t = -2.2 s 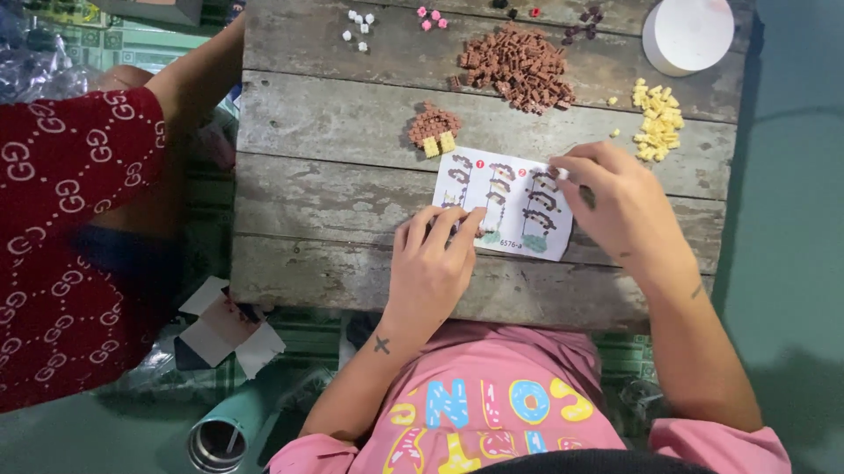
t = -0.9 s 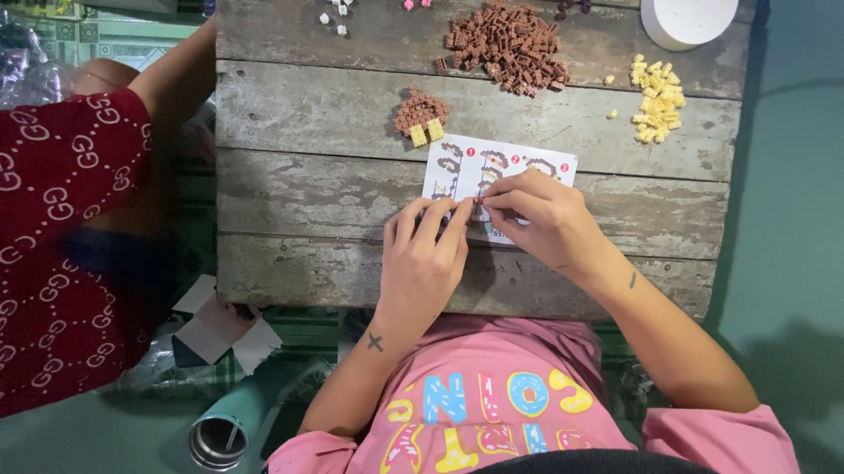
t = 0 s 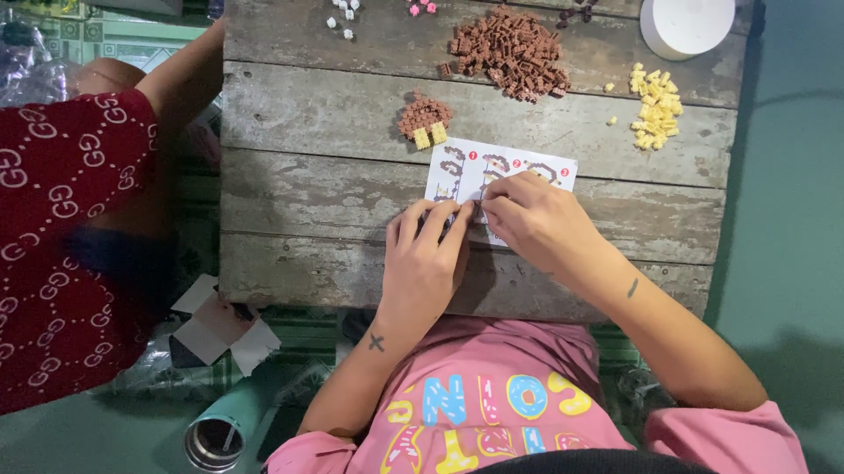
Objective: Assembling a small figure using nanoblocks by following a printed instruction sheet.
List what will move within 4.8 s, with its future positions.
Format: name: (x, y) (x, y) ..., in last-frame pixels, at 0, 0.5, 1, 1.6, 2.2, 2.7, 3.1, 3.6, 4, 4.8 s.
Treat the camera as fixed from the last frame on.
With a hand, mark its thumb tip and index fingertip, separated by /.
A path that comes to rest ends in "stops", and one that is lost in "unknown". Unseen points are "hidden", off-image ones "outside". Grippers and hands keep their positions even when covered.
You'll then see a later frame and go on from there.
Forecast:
small brown nanoblock brick: hidden hidden (518, 98) (510, 211) (504, 208) (506, 214) (494, 209) stops
right hand: (488, 211)/(495, 209) (507, 162)/(505, 158) (524, 97)/(536, 100) (515, 215)/(515, 210) (511, 219)/(509, 211) (512, 220)/(510, 214) (499, 217)/(504, 208) stops

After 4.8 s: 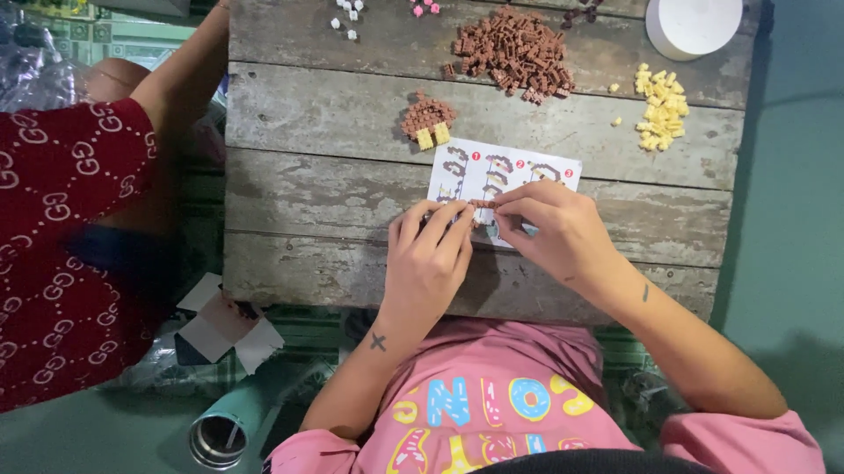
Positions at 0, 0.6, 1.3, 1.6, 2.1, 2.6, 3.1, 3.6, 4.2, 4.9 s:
small brown nanoblock brick: hidden hidden (526, 96) (539, 99) (515, 202) (498, 207) (497, 208) (495, 205) hidden hidden
small brown nanoblock brick: hidden hidden hidden hidden hidden hidden hidden hidden (510, 85) (504, 208)
left hand: (466, 228)/(472, 210) (459, 233)/(469, 210) (462, 228)/(469, 209) (459, 228)/(467, 211) (465, 228)/(470, 209) (465, 226)/(471, 209) (466, 227)/(472, 208) (467, 227)/(473, 208) (471, 233)/(468, 218) (480, 240)/(475, 219)
right hand: (497, 218)/(501, 211) (495, 219)/(503, 216) (533, 103)/(532, 84) (520, 113)/(535, 107) (520, 218)/(518, 208) (505, 218)/(503, 211) (506, 217)/(503, 212) (505, 219)/(502, 214) (524, 92)/(513, 80) (512, 210)/(511, 206)

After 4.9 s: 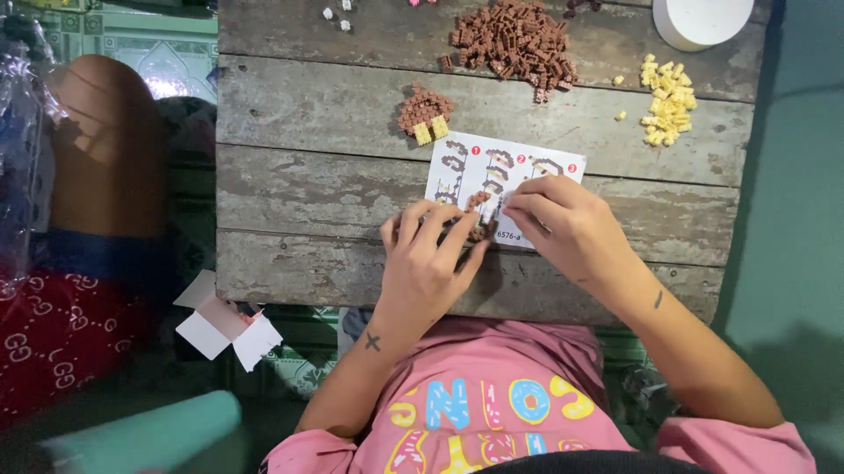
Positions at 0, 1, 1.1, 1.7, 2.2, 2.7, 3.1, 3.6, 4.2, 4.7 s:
brown nanoblock ring assembly: (476, 216) (481, 214) (481, 214) (482, 212) (482, 209) (471, 215) (474, 215) (480, 226) (489, 234) (489, 238)
small brown nanoblock brick: (504, 205) (490, 197) (491, 197) (487, 196) hidden hidden hidden hidden hidden hidden
small brown nanoblock brick: (541, 96) (541, 96) (541, 96) (541, 96) (541, 96) (540, 94) (535, 115) (514, 241) (505, 239) hidden
left hand: (479, 238)/(474, 217) (483, 238)/(477, 217) (484, 238)/(478, 217) (488, 237)/(478, 221) (471, 239)/(478, 215) (471, 232)/(464, 202) (466, 227)/(471, 203) (488, 241)/(467, 219) (491, 248)/(465, 233) (491, 252)/(466, 236)
right hand: (513, 208)/(511, 203) (500, 203)/(501, 197) (501, 202)/(502, 198) (499, 203)/(500, 197) (528, 171)/(529, 165) (558, 99)/(544, 88) (532, 118)/(543, 112) (523, 240)/(528, 223) (504, 244)/(514, 231) (502, 245)/(516, 236)

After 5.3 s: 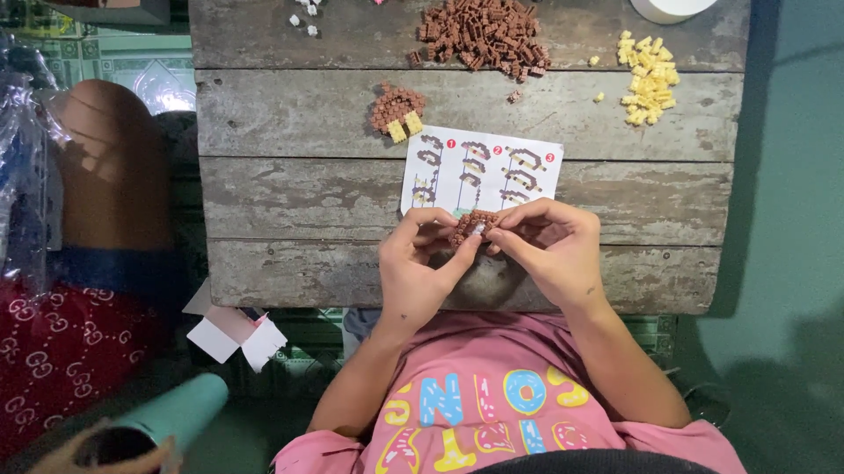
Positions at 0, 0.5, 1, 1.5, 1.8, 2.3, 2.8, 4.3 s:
left hand: (477, 241)/(452, 226) (478, 240)/(452, 226) (477, 240)/(453, 226) (469, 228)/(474, 217) (466, 228)/(475, 221) (472, 227)/(476, 218) (469, 226)/(474, 218) (470, 231)/(475, 224)
right hand: (490, 234)/(502, 226) (490, 234)/(500, 228) (491, 231)/(501, 227) (487, 241)/(499, 230) (485, 239)/(496, 219) (487, 238)/(494, 211) (485, 239)/(489, 216) (482, 236)/(484, 226)

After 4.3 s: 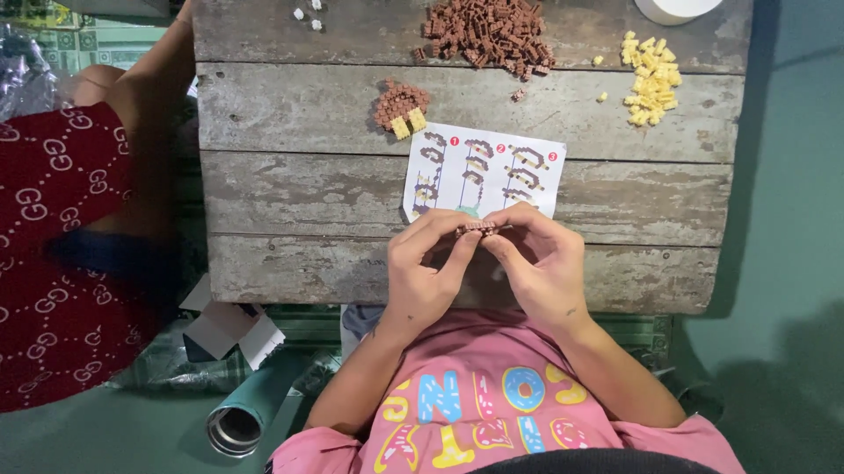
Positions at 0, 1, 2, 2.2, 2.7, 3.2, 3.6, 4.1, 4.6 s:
brown nanoblock ring assembly: (479, 229) (472, 226) (449, 207) (444, 206) (442, 201) stops
small brown nanoblock brick: (518, 95) (518, 95) (523, 97) (529, 107) (490, 193) (462, 201) stops
left hand: (473, 229)/(478, 223) (466, 225)/(474, 219) (447, 216)/(453, 191) (437, 212)/(440, 196) (452, 240)/(453, 215) (450, 240)/(452, 214) (450, 240)/(452, 214) (450, 240)/(453, 214) (453, 247)/(451, 216)
right hand: (484, 235)/(486, 225) (478, 233)/(483, 222) (533, 102)/(534, 89) (537, 109)/(538, 109) (498, 209)/(493, 202) (475, 207)/(471, 201) stops

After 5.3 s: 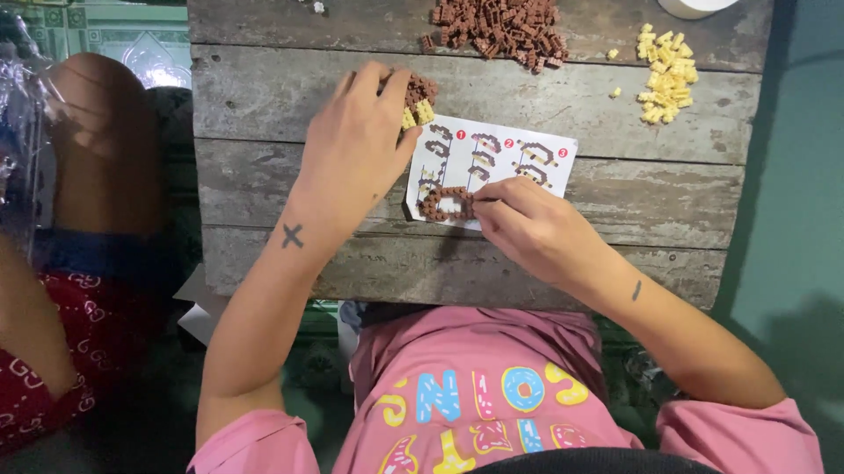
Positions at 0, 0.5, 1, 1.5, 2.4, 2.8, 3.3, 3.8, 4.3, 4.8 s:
brown nanoblock ring assembly: (447, 204) (532, 147) (486, 142) (486, 144) (487, 144) (493, 144) (496, 147) (502, 150) (499, 161) (510, 158)
brown nanoblock base with yellow feet: (418, 99) (458, 120) (481, 153) (484, 153) (485, 152) (489, 148) (490, 152) (494, 155) (494, 164) (504, 161)
left hand: (413, 128)/(403, 81) (459, 151)/(460, 96) (468, 162)/(475, 117) (458, 161)/(470, 147) (463, 162)/(473, 140) (486, 163)/(498, 116) (502, 165)/(507, 126) (506, 166)/(513, 130) (507, 171)/(515, 152) (503, 162)/(522, 138)
right hand: (481, 211)/(484, 211) (564, 157)/(568, 167) (517, 152)/(525, 154) (521, 148)/(517, 148) (518, 155)/(514, 153) (524, 161)/(522, 167) (527, 163)/(522, 167) (519, 156)/(528, 155) (511, 162)/(517, 148) (518, 162)/(528, 141)

